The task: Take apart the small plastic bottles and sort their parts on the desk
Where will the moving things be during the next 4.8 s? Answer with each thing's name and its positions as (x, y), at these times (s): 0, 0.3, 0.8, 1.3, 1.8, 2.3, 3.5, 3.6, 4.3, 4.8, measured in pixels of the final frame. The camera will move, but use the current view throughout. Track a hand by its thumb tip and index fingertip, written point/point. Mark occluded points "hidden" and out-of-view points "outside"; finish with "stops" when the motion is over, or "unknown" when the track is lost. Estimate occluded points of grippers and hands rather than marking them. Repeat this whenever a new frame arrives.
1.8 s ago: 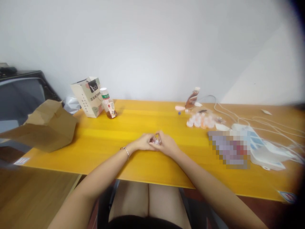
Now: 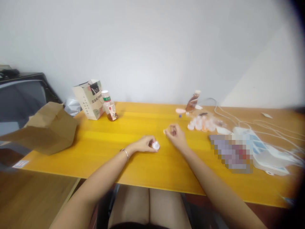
clear plastic cap: (166, 131) (170, 121) (170, 117) stops
white plastic top insert: (156, 144) (156, 144) (156, 144) (156, 143) (157, 143) (164, 133) (159, 138) (159, 138) (162, 138) (162, 135)
left hand: (157, 152)/(155, 145) (157, 152)/(154, 145) (157, 151)/(155, 144) (157, 149)/(156, 144) (157, 149)/(157, 147) (155, 151)/(160, 145) (158, 140)/(161, 135) (158, 140)/(161, 136) (158, 141)/(161, 138) (156, 137)/(157, 132)
right hand: (166, 131)/(169, 127) (169, 120)/(171, 119) (169, 117)/(173, 114) (165, 136)/(164, 135) (159, 143)/(157, 142) (162, 134)/(164, 132) (160, 136)/(158, 137) (160, 137)/(158, 137) (162, 136)/(159, 137) (164, 133)/(162, 134)

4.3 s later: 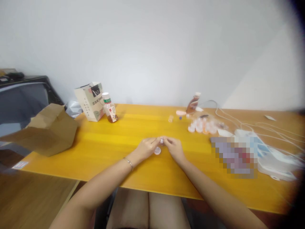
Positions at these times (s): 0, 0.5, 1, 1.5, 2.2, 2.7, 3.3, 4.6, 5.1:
white plastic top insert: (162, 141) (162, 137) (166, 135) hidden hidden hidden hidden hidden (166, 135)
small white plastic plug: hidden (155, 135) (155, 133) (156, 135) (157, 139) (158, 138) (158, 137) (157, 137) (181, 135)
left hand: (158, 144)/(161, 141) (156, 139)/(157, 134) (155, 137)/(158, 131) (156, 137)/(160, 132) (156, 139)/(156, 143) stops
right hand: (162, 138)/(158, 139) (164, 136)/(162, 136) (167, 134)/(165, 135) (164, 134)/(162, 134) (158, 138)/(157, 139) (160, 135)/(158, 137) (161, 137)/(159, 138) (158, 138)/(160, 132) (182, 133)/(181, 133)

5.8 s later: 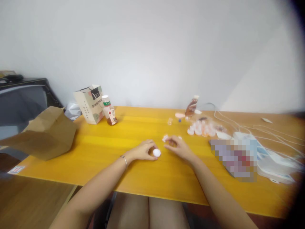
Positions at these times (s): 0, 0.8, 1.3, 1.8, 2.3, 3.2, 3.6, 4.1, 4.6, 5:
round white plastic housing: (157, 153) (157, 153) (154, 142) (157, 128) stops
tiny white plastic strip: hidden hidden (157, 153) (157, 153) (157, 152) (156, 151) (154, 150) (143, 138) stops
left hand: (156, 159)/(157, 151) (156, 159)/(156, 150) (153, 145)/(153, 140) (158, 130)/(158, 129) (154, 136)/(155, 134) (156, 152)/(154, 151) (154, 149)/(153, 149) (143, 137)/(145, 138) (149, 140)/(151, 140) (157, 152)/(158, 150)
right hand: (165, 145)/(166, 141) (157, 159)/(157, 152) (158, 156)/(158, 152) (158, 156)/(157, 150) (157, 155)/(157, 150) (155, 154)/(158, 151) stops

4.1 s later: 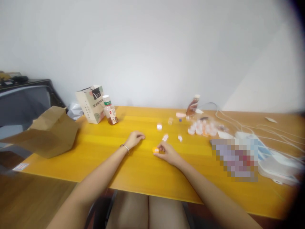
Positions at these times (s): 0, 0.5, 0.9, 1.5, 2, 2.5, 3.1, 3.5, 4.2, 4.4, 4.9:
left hand: (144, 137)/(145, 138) (149, 140)/(152, 139) (157, 151)/(158, 149) (158, 150)/(158, 150) (158, 149)/(159, 150) (158, 147)/(158, 148) (143, 136)/(140, 138) (145, 138)/(141, 140) (156, 149)/(154, 149) stops

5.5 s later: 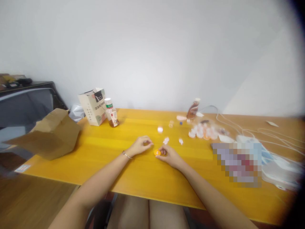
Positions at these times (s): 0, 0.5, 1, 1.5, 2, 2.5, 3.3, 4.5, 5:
orange plastic disc: (157, 153) (157, 153) (157, 153) (158, 151) (150, 134) (147, 129) stops
small white plastic disc: hidden hidden hidden hidden (157, 153) (157, 153) (156, 152) (136, 132) (136, 133)
small white plastic bottle: (192, 134) (192, 134) (192, 134) (192, 134) (192, 134) (192, 134) (192, 134) hidden (159, 154)
left hand: (152, 144)/(152, 144) (136, 139)/(136, 141) (138, 138)/(135, 140) (155, 153)/(157, 152) (147, 136)/(148, 137) (146, 130)/(146, 132) (156, 150)/(158, 152) (136, 130)/(137, 129) (159, 156)/(163, 150)
right hand: (157, 156)/(159, 152) (157, 156)/(159, 153) (157, 156)/(159, 153) (157, 155)/(158, 151) (161, 145)/(161, 142) (165, 142)/(164, 142) (176, 136)/(176, 137) unknown

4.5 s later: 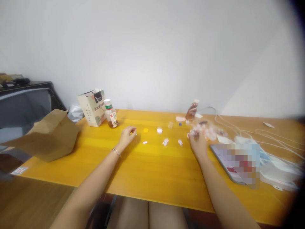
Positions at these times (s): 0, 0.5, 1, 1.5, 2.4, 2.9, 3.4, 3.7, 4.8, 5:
clear plastic cap: hidden (159, 153) (157, 154) (156, 153) (155, 152) (155, 152) (159, 124) (165, 125) stops
left hand: (136, 131)/(137, 130) (159, 157)/(163, 151) (157, 157)/(159, 153) (158, 159)/(161, 150) (159, 157)/(157, 149) (158, 154)/(159, 151) (159, 128)/(159, 123) (165, 127)/(166, 122) (156, 156)/(159, 154) (156, 157)/(158, 156)

